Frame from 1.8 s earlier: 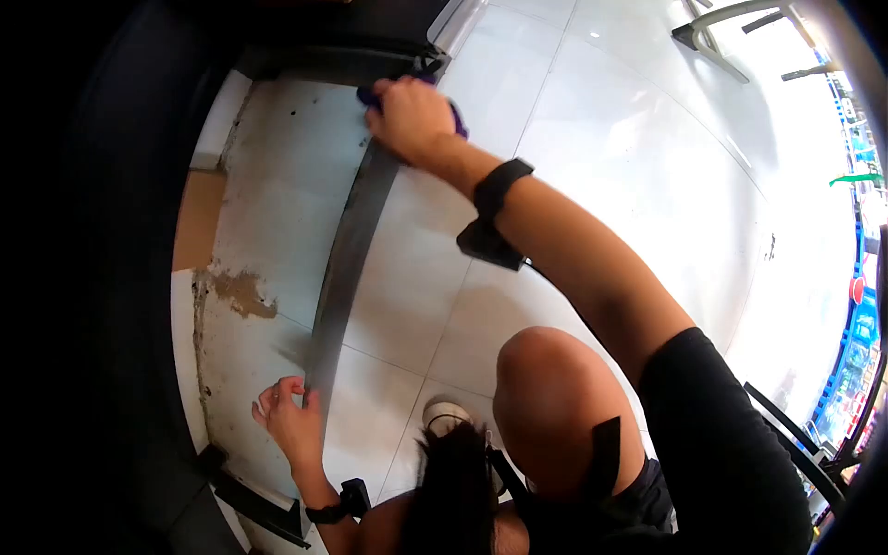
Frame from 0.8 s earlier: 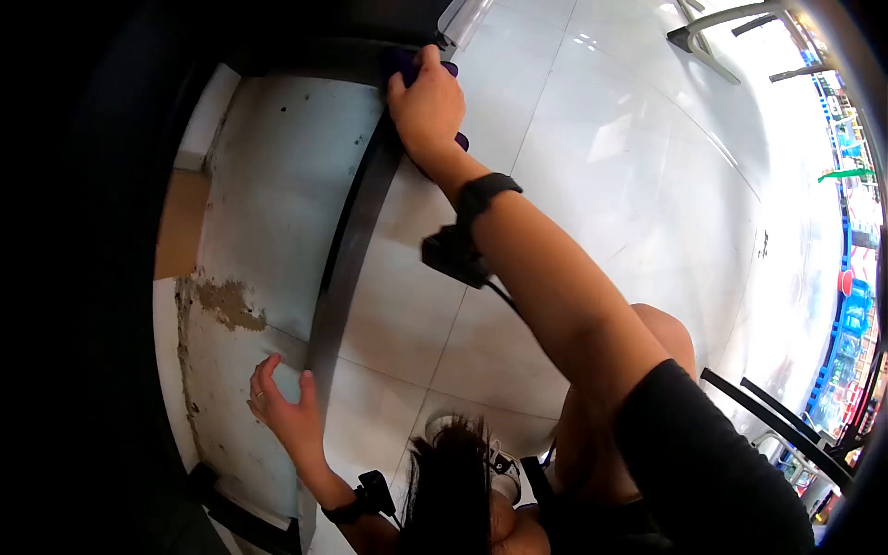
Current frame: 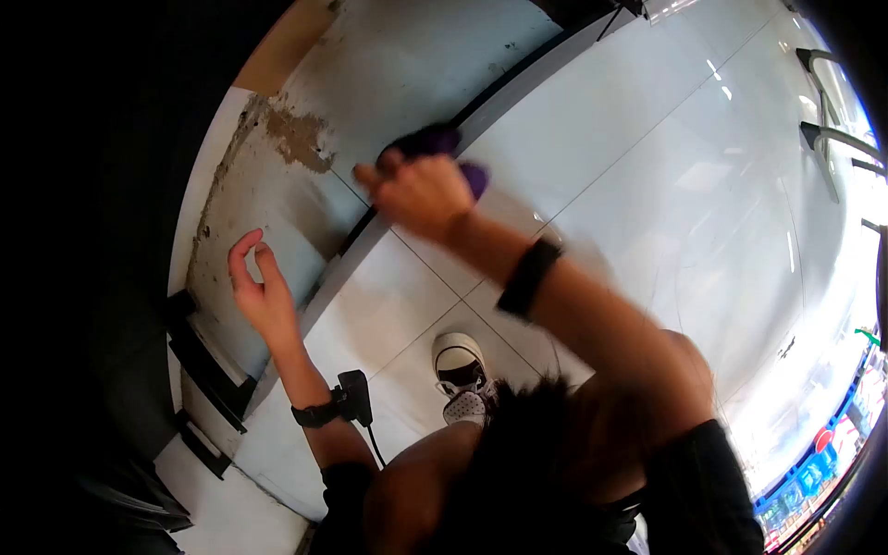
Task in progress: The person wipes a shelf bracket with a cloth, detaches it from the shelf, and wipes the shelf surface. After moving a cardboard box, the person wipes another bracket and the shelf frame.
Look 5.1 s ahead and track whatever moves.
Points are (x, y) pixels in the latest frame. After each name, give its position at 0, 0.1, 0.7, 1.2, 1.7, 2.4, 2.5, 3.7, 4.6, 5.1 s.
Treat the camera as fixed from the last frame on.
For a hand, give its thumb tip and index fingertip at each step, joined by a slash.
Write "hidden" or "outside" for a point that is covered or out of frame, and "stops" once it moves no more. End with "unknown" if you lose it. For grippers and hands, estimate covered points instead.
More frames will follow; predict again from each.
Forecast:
purple cloth: (433, 155) (466, 119) (434, 158) (302, 318) (352, 230) (292, 315) (303, 292) (262, 364) (264, 366) (259, 405)
left hand: (261, 244)/(258, 231) (275, 268)/(273, 253) (298, 316)/(296, 293) (253, 359)/(250, 335) (306, 295)/(298, 267) (276, 367)/(256, 348) (289, 353)/(265, 330) (312, 434)/(299, 426) (340, 439)/(333, 432) (305, 422)/(293, 413)
right hand: (386, 187)/(374, 170) (416, 144)/(407, 128) (399, 188)/(403, 169) (275, 353)/(270, 340) (344, 271)/(321, 259) (290, 359)/(285, 345) (308, 336)/(299, 316) (259, 382)/(255, 378) (260, 373)/(251, 369) (253, 408)/(240, 412)

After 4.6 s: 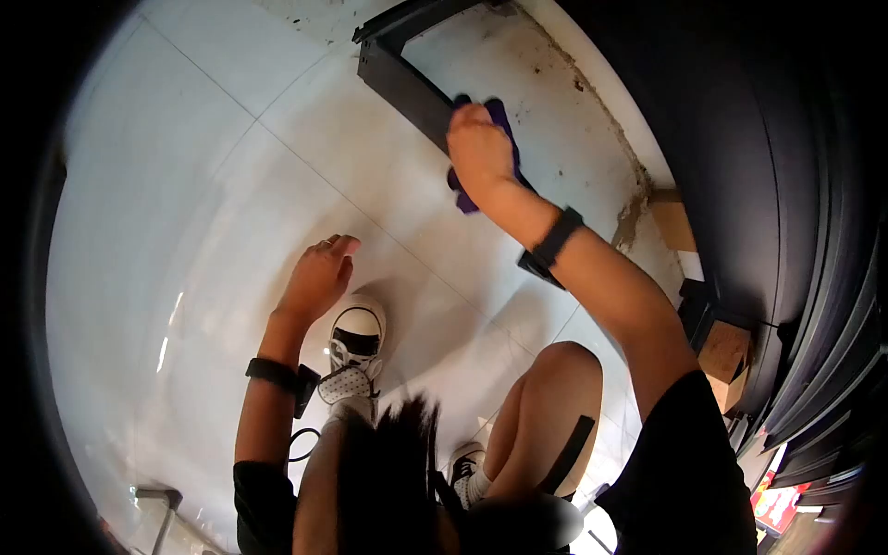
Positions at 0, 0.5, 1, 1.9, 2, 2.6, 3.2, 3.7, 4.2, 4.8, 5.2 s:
purple cloth: (488, 150) (400, 91) (412, 102) (407, 164) (391, 146) (408, 103) (422, 124) (406, 107) (402, 87) (565, 294) (457, 210)
left hand: (343, 258)/(352, 243) (380, 196)/(392, 171) (370, 216)/(384, 199) (365, 118)/(374, 116) (344, 105)/(347, 109) (363, 41)/(353, 44) (383, 72)/(379, 78) (373, 75)/(364, 82) (353, 68)/(345, 72) (552, 292)/(551, 272) (438, 154)/(417, 146)
right hand: (469, 128)/(477, 113) (389, 72)/(383, 37) (409, 90)/(389, 58) (403, 219)/(425, 156) (411, 189)/(426, 161) (430, 94)/(440, 73) (444, 129)/(450, 106) (437, 136)/(424, 121) (429, 134)/(420, 129) (599, 319)/(590, 308) (458, 221)/(469, 209)

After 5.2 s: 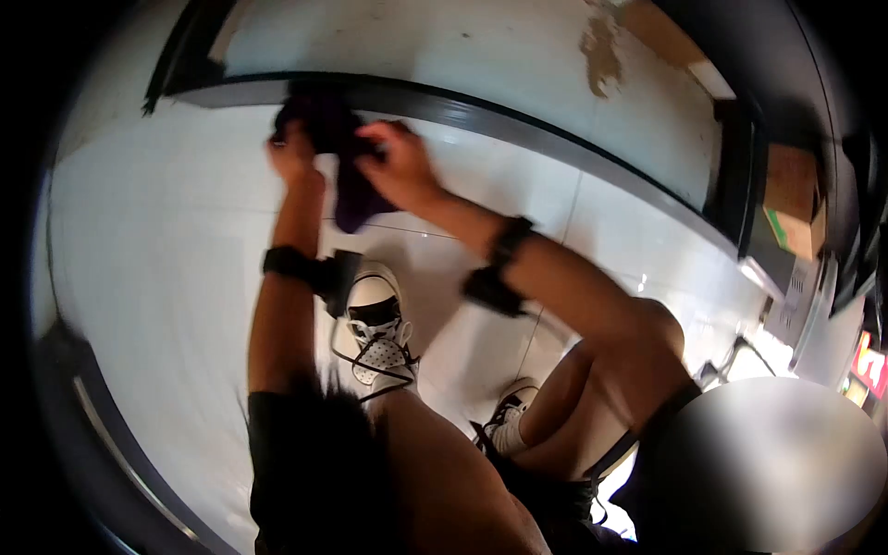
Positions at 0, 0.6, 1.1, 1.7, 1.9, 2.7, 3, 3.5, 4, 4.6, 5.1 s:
purple cloth: (337, 150) (550, 197) (579, 197) (518, 160) (523, 147) (535, 158) (649, 201) (695, 230) (727, 243) (695, 265) (727, 249)
left hand: (284, 119)/(273, 126) (551, 174)/(544, 160) (542, 146)/(545, 142) (534, 149)/(549, 152) (567, 118)/(579, 118) (559, 108)/(536, 106) (552, 102)/(527, 102) (542, 102)/(521, 102) (553, 106)/(517, 104) (688, 186)/(686, 179) (693, 208)/(685, 196)
right hand: (328, 165)/(336, 143) (576, 200)/(570, 201) (572, 199)/(566, 185) (552, 157)/(523, 154) (552, 134)/(537, 150) (535, 152)/(554, 167) (658, 195)/(661, 212) (677, 210)/(688, 225) (728, 235)/(725, 249) (705, 266)/(691, 273) (727, 244)/(718, 250)

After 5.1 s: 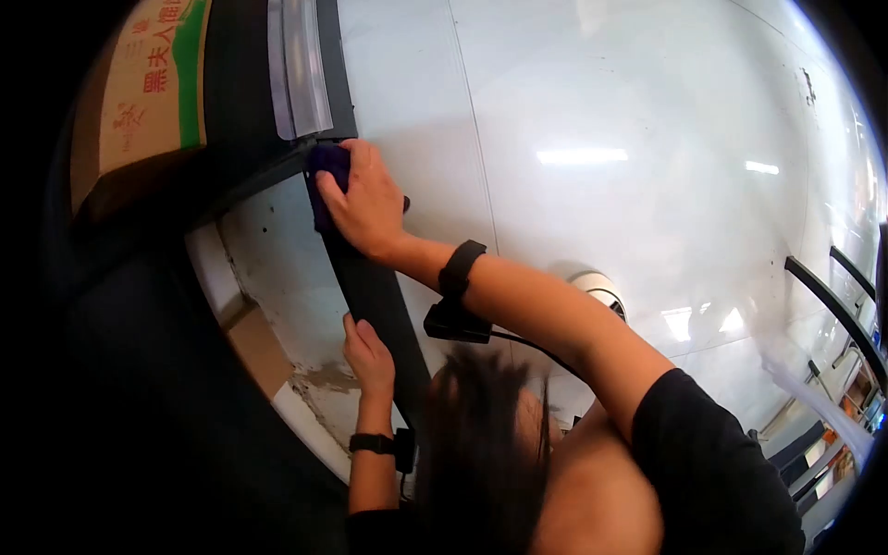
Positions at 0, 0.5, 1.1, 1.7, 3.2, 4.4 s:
purple cloth: (334, 183) (335, 182) (363, 160) (437, 292) (624, 169) (624, 169)
long black metal shelf panel: (388, 326) (388, 326) (388, 326) (388, 326) (479, 301) (512, 330)
left hand: (364, 321)/(361, 313) (366, 318)/(366, 313) (361, 325)/(354, 318) (362, 319)/(354, 314) (483, 389)/(464, 355) (499, 472)/(487, 457)
right hand: (327, 168)/(352, 144) (327, 166)/(343, 146) (357, 140)/(374, 130) (410, 246)/(422, 225) (464, 280)/(467, 248) (507, 281)/(509, 249)

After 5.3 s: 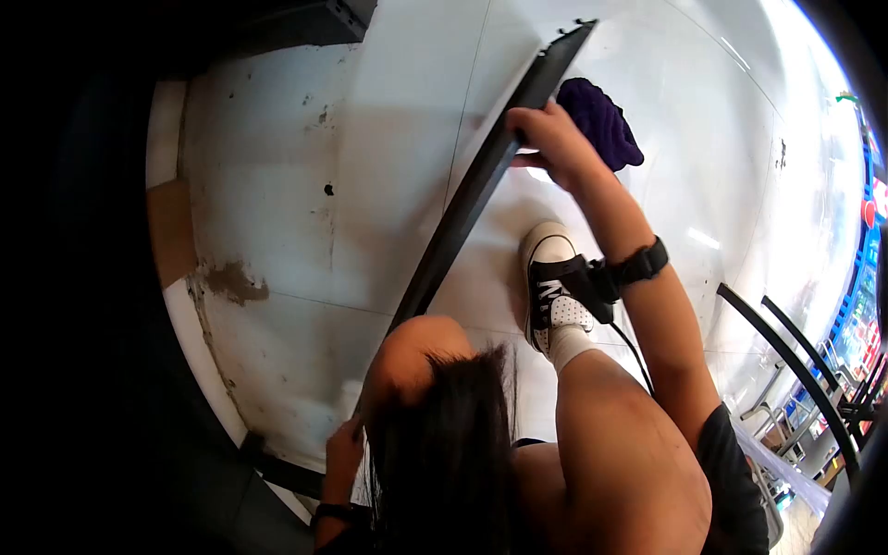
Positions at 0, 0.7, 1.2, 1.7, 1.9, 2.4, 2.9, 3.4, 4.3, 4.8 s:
purple cloth: (597, 125) (597, 125) (655, 183) (653, 245) stops
long black metal shelf panel: (425, 280) (456, 179) (425, 158) (451, 196) (456, 198) (517, 183) (698, 195) hidden hidden hidden
left hand: (358, 429)/(357, 415) (336, 334)/(336, 321) (341, 345)/(333, 342) (375, 365)/(369, 362) (377, 366)/(372, 362) (384, 377)/(380, 372) (400, 368)/(400, 361) (622, 358)/(601, 339) unknown
right hand: (505, 116)/(508, 115) (622, 127)/(647, 111) (666, 194)/(677, 190) (661, 254)/(681, 252) (668, 175)/(688, 173) (627, 78)/(637, 82) unknown

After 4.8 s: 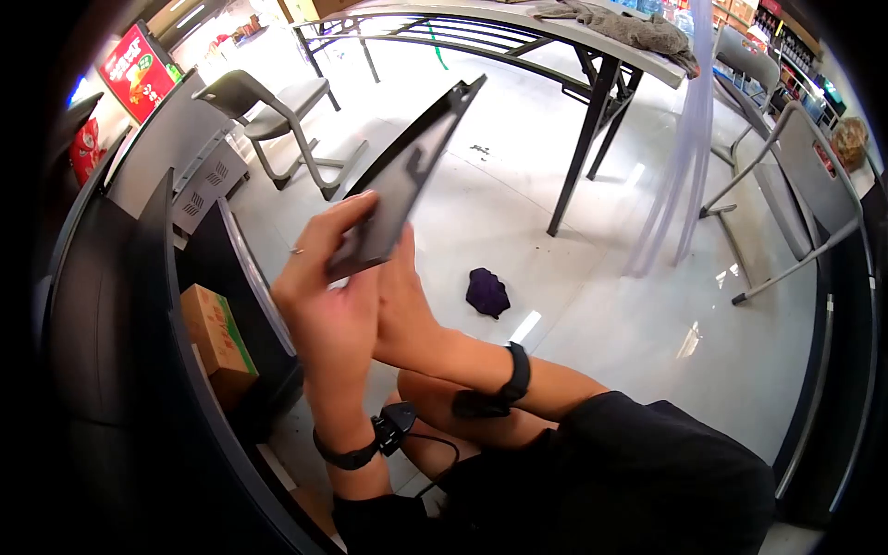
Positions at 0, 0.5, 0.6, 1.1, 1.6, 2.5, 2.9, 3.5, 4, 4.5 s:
purple cloth: (487, 293) (487, 293) (480, 290) (486, 307) (625, 176) (592, 168) (509, 241) (471, 308) (454, 332) (684, 294)
long black metal shelf panel: (393, 187) (345, 164) (355, 159) (395, 165) (448, 211) (435, 251) (360, 243) (264, 235) (254, 182) hidden
left hand: (378, 234)/(362, 199) (320, 200)/(302, 190) (335, 202)/(311, 188) (361, 204)/(350, 184) (443, 234)/(448, 206) (461, 270)/(477, 238) (220, 54)/(210, 68) unknown
right hand: (341, 297)/(374, 203) (480, 295)/(488, 266) (477, 297)/(482, 268) (504, 286)/(503, 287) (620, 146)/(614, 134) (602, 160)/(597, 159) (494, 179)/(504, 155) (467, 273)/(466, 288) (459, 269)/(441, 300) (723, 225)/(710, 242)

